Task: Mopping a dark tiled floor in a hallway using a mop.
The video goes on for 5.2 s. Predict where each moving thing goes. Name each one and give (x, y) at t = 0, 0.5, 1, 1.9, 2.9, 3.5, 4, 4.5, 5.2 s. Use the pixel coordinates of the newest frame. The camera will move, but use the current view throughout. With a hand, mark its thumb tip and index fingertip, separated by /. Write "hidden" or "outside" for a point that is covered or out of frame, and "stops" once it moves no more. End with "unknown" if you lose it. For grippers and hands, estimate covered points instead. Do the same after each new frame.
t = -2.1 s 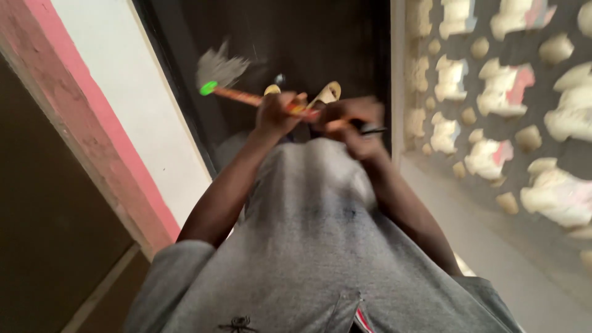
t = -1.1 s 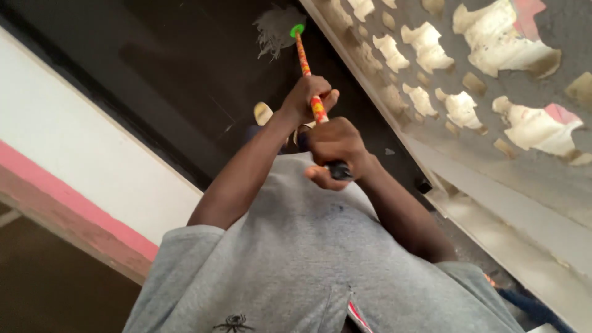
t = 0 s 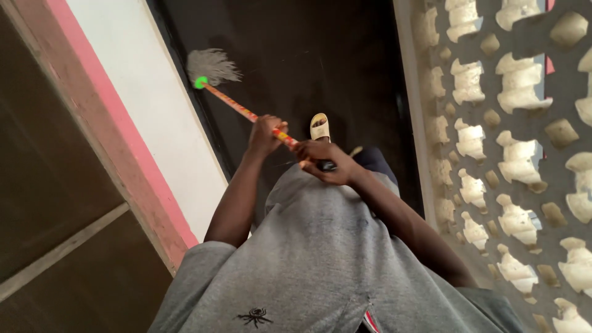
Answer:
string mop with red and yellow handle: (253, 117) (304, 56) outside outside outside outside outside outside outside
left hand: (288, 127)/(277, 133) (342, 79)/(325, 90) (410, 44)/(410, 37) (268, 10)/(261, 17) outside outside outside outside outside
right hand: (301, 166)/(304, 167) (341, 136)/(358, 132) outside/(470, 28) outside outside outside unknown

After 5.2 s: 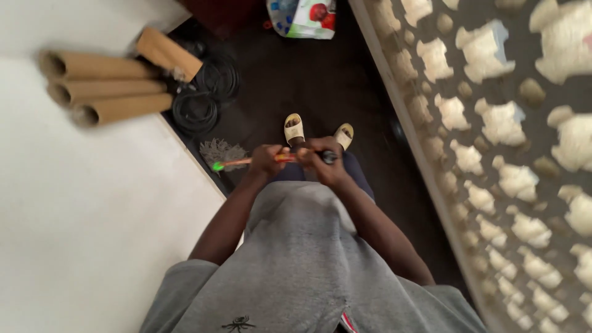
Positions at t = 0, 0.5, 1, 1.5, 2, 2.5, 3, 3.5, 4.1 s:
string mop with red and yellow handle: (252, 161) (394, 109) (412, 165) (384, 269) (387, 300) (435, 283) (440, 317) (392, 330) (458, 316)
left hand: (289, 150)/(280, 155) (397, 131)/(381, 131) (391, 183)/(375, 174) (345, 273)/(345, 259) (353, 283)/(354, 276) (390, 257)/(390, 250) (396, 290)/(400, 279) (351, 298)/(349, 296) (420, 291)/(422, 285)
right hand: (303, 151)/(311, 163) (406, 194)/(408, 210) (373, 243)/(388, 262) (365, 295)/(361, 320) (417, 315)/(403, 319) (422, 314)/(411, 321) outside outside (452, 327)/outside

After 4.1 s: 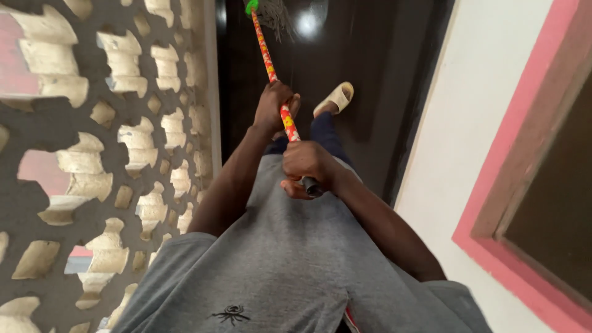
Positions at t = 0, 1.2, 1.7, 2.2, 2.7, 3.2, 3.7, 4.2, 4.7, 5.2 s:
string mop with red and yellow handle: (273, 80) (402, 13) outside outside outside outside outside outside outside outside
left hand: (299, 98)/(291, 104) (413, 56)/(392, 67) outside/(404, 16) outside outside outside outside outside outside outside
right hand: (289, 180)/(305, 177) (468, 98)/(489, 99) (478, 36)/(517, 25) outside outside outside outside outside unknown

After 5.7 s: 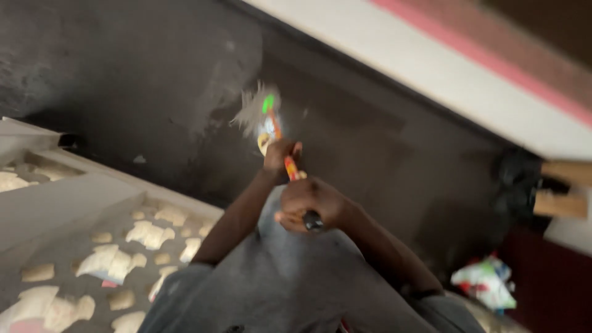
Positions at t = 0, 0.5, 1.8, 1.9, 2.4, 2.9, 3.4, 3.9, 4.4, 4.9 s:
string mop with red and yellow handle: (278, 136) (308, 153) (273, 38) (268, 37) (244, 111) (319, 88) (347, 109) (375, 218) (404, 164) (453, 199)
left hand: (300, 149)/(293, 154) (327, 172)/(310, 175) (294, 69)/(287, 74) (294, 70)/(286, 77) (284, 116)/(278, 126) (340, 145)/(336, 134) (354, 142)/(338, 142) (366, 239)/(368, 232) (389, 190)/(376, 185) (404, 231)/(398, 213)
right hand: (277, 219)/(306, 215) (288, 228)/(309, 231) (256, 93)/(275, 101) (261, 91)/(286, 98) (301, 94)/(306, 102) (360, 129)/(364, 153) (334, 172)/(348, 182) (371, 222)/(379, 240) (368, 216)/(382, 232) (487, 229)/(483, 254)

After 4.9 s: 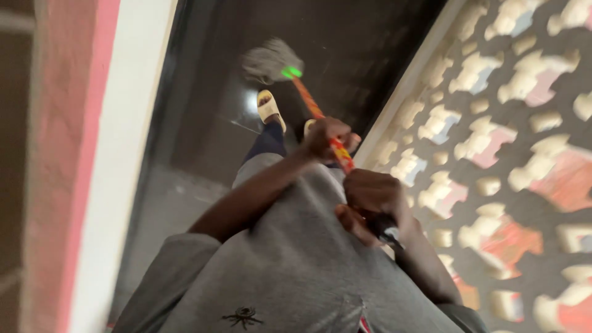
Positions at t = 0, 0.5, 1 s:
string mop with red and yellow handle: (318, 115) (362, 74) (311, 22)
left hand: (357, 135)/(336, 137) (381, 117)/(360, 120) (323, 64)/(306, 69)
right hand: (342, 204)/(371, 216) (370, 158)/(380, 172) (354, 107)/(369, 115)

